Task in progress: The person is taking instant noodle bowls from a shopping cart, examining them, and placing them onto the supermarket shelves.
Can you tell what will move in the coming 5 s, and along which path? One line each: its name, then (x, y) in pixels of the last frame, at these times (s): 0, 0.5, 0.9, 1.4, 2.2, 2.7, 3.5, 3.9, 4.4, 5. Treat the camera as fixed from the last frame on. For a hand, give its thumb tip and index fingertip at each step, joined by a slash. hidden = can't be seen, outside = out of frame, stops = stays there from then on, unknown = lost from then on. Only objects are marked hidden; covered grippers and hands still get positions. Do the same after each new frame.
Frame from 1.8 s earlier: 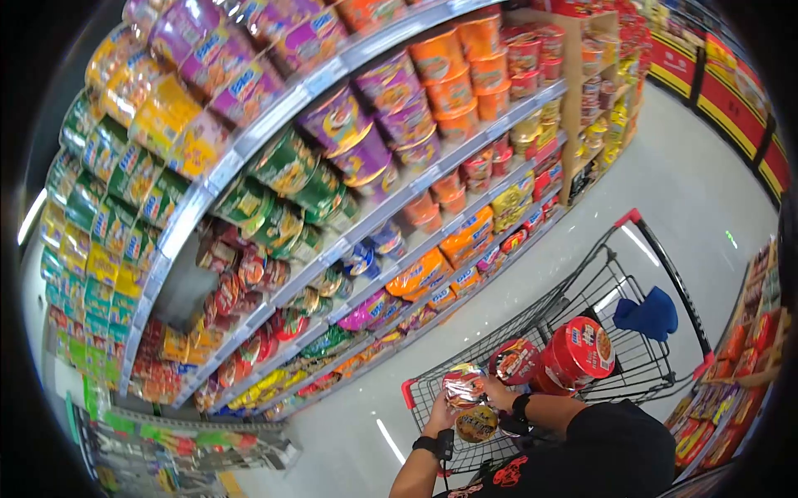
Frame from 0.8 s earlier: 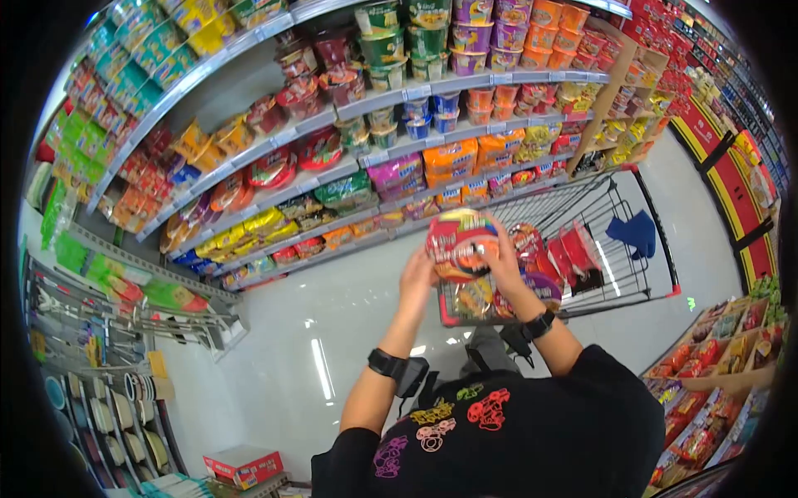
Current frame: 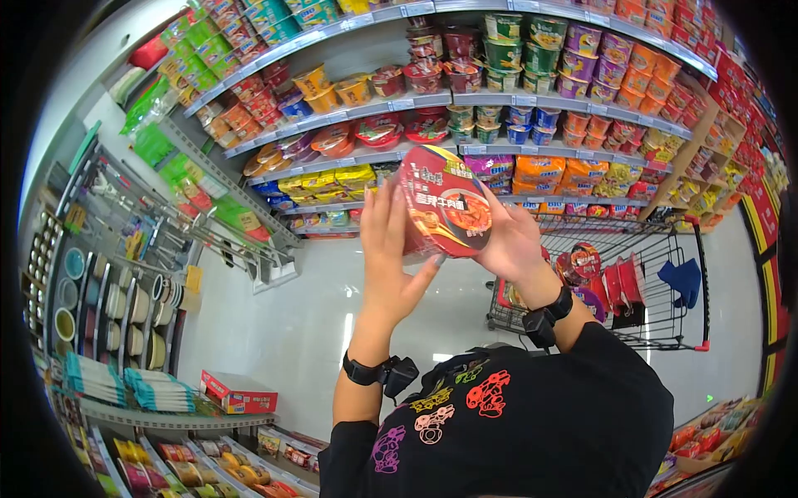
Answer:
dark red instant noodle cup: (440, 203) (439, 212) (449, 182) (452, 198) (373, 189) (323, 203) (307, 192) (376, 128) (417, 78) (388, 63)
left hand: (442, 253)/(397, 193) (397, 225)/(387, 188) (428, 205)/(401, 161) (433, 194)/(414, 168) (333, 134)/(353, 131) (282, 159)/(296, 152) (276, 152)/(288, 148) (346, 96)/(358, 89) (398, 80)/(399, 65) (374, 68)/(364, 53)
right hand: (516, 200)/(465, 179) (474, 211)/(473, 168) (500, 159)/(454, 173) (491, 168)/(450, 195) (380, 199)/(358, 214) (312, 215)/(312, 203) (299, 208)/(296, 192) (373, 137)/(376, 122) (433, 59)/(432, 56) (403, 45)/(399, 47)

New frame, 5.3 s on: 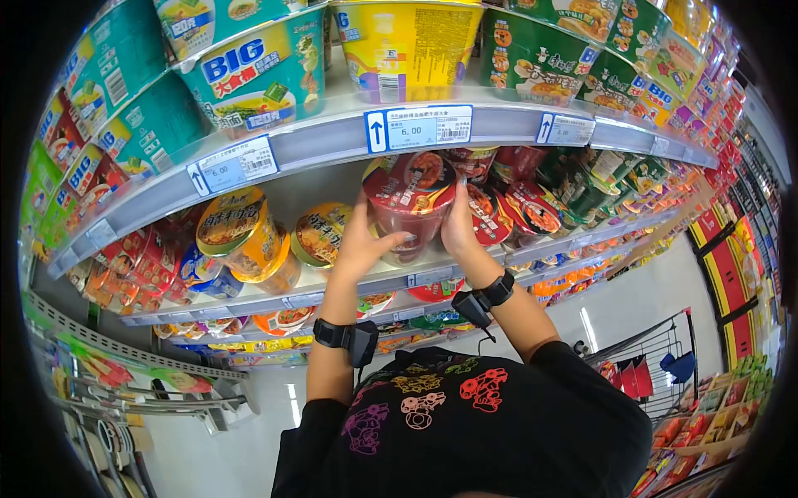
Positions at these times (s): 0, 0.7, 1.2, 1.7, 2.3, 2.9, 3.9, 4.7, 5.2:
wide red noodle bowl: (641, 377) (641, 377) (641, 377) (641, 377) (641, 377) (641, 377) (641, 381) (661, 376) (641, 457)
left hand: (406, 232)/(377, 184) (358, 201)/(367, 184) (418, 290)/(379, 241) (534, 361)/(558, 358) outside (626, 465)/(637, 451) (656, 370)/(639, 365) (664, 387)/(664, 375) outside
right hand: (462, 178)/(441, 166) (452, 186)/(439, 169) (508, 253)/(507, 218) (653, 422)/(635, 375) outside (646, 467)/(637, 459) (660, 383)/(654, 382) (679, 379)/(678, 373) (679, 452)/(671, 443)

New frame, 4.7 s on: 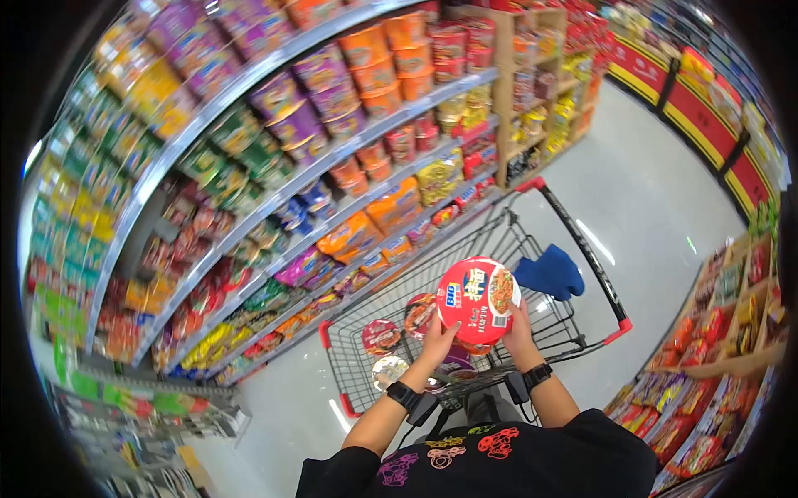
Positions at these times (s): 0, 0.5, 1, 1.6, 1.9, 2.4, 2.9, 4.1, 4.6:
wide red noodle bowl: (479, 301) (290, 416) outside (189, 427) (175, 409) (167, 407) stops
left hand: (457, 322)/(445, 303) outside/(230, 474) outside (166, 449)/(164, 442) (157, 432)/(154, 427) (151, 432)/(133, 415) (155, 432)/(134, 413) (154, 433)/(149, 421) (158, 432)/(149, 420)
right hand: (510, 302)/(509, 291) (304, 435)/(288, 411) outside (192, 430)/(197, 453) (177, 401)/(178, 428) (182, 422)/(181, 420) (178, 413)/(184, 413) (152, 419)/(143, 392) (149, 407)/(143, 384)

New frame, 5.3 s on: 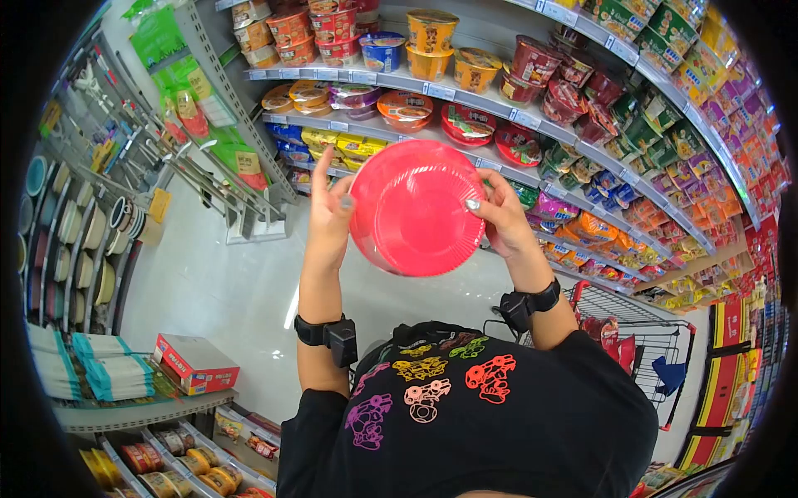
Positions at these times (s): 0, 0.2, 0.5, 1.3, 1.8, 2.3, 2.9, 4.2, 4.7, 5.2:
wide red noodle bowl: (418, 208) (422, 167) (413, 164) (391, 176) (365, 206) (342, 230) (435, 222) (528, 156) stops
left hand: (360, 199)/(336, 151) (359, 196)/(333, 160) (407, 210)/(329, 172) (380, 221)/(306, 184) (305, 223)/(330, 201) (299, 240)/(316, 225) (398, 213)/(413, 207) (510, 142)/(514, 152) (510, 138)/(515, 149) (504, 139)/(508, 150)
right hand: (468, 203)/(469, 174) (482, 182)/(481, 172) (465, 196)/(477, 177) (440, 213)/(455, 193) (375, 257)/(389, 239) (359, 277)/(347, 268) (474, 223)/(494, 215) (548, 161)/(544, 163) (542, 151)/(542, 153) (534, 151)/(538, 154)

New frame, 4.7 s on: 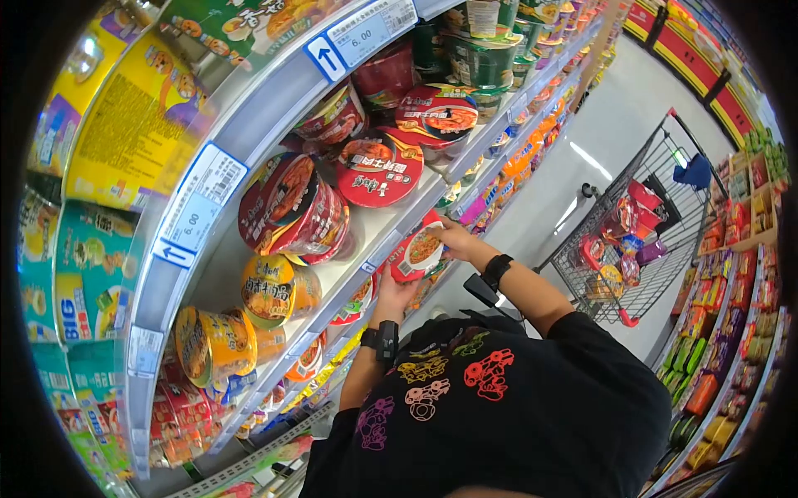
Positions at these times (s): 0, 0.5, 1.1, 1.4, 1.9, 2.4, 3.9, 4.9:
wide red noodle bowl: (419, 249) (412, 242) (410, 235) stops
left hand: (387, 258)/(403, 253) (381, 256)/(397, 255) (442, 277)/(456, 283) (532, 345)/(539, 351) (623, 382)/(621, 387) (687, 323)/(684, 328) (671, 203)/(661, 205) (651, 183)/(645, 176)
right hand: (427, 231)/(425, 222) (419, 237)/(423, 224) (487, 289)/(488, 276) (563, 375)/(561, 375) (603, 431)/(597, 430) (672, 368)/(667, 369) (657, 195)/(655, 207) (661, 202)/(660, 196)

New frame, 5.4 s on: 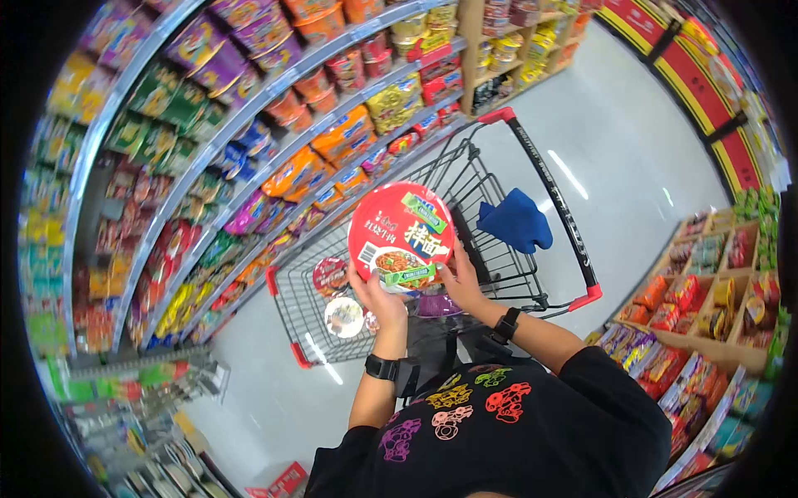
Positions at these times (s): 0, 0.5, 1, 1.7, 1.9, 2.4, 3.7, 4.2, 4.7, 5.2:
wide red noodle bowl with green gum packs: (400, 237) (326, 324) (267, 421) (289, 479) (285, 476) (305, 497) (334, 483) (322, 488) (296, 477) (234, 426)
left hand: (373, 271)/(357, 254) (336, 412)/(283, 398) outside/(219, 462) outside/(230, 484) outside/(233, 490) outside outside/(263, 483) outside/(257, 490) outside/(267, 495) (236, 455)/(210, 441)
right hand: (441, 264)/(452, 233) (396, 332)/(392, 276) (283, 442)/(267, 459) (301, 483)/outside (305, 482)/(304, 497) outside (290, 484)/outside (287, 482)/(293, 497) (277, 463)/(279, 475) (222, 399)/(223, 406)

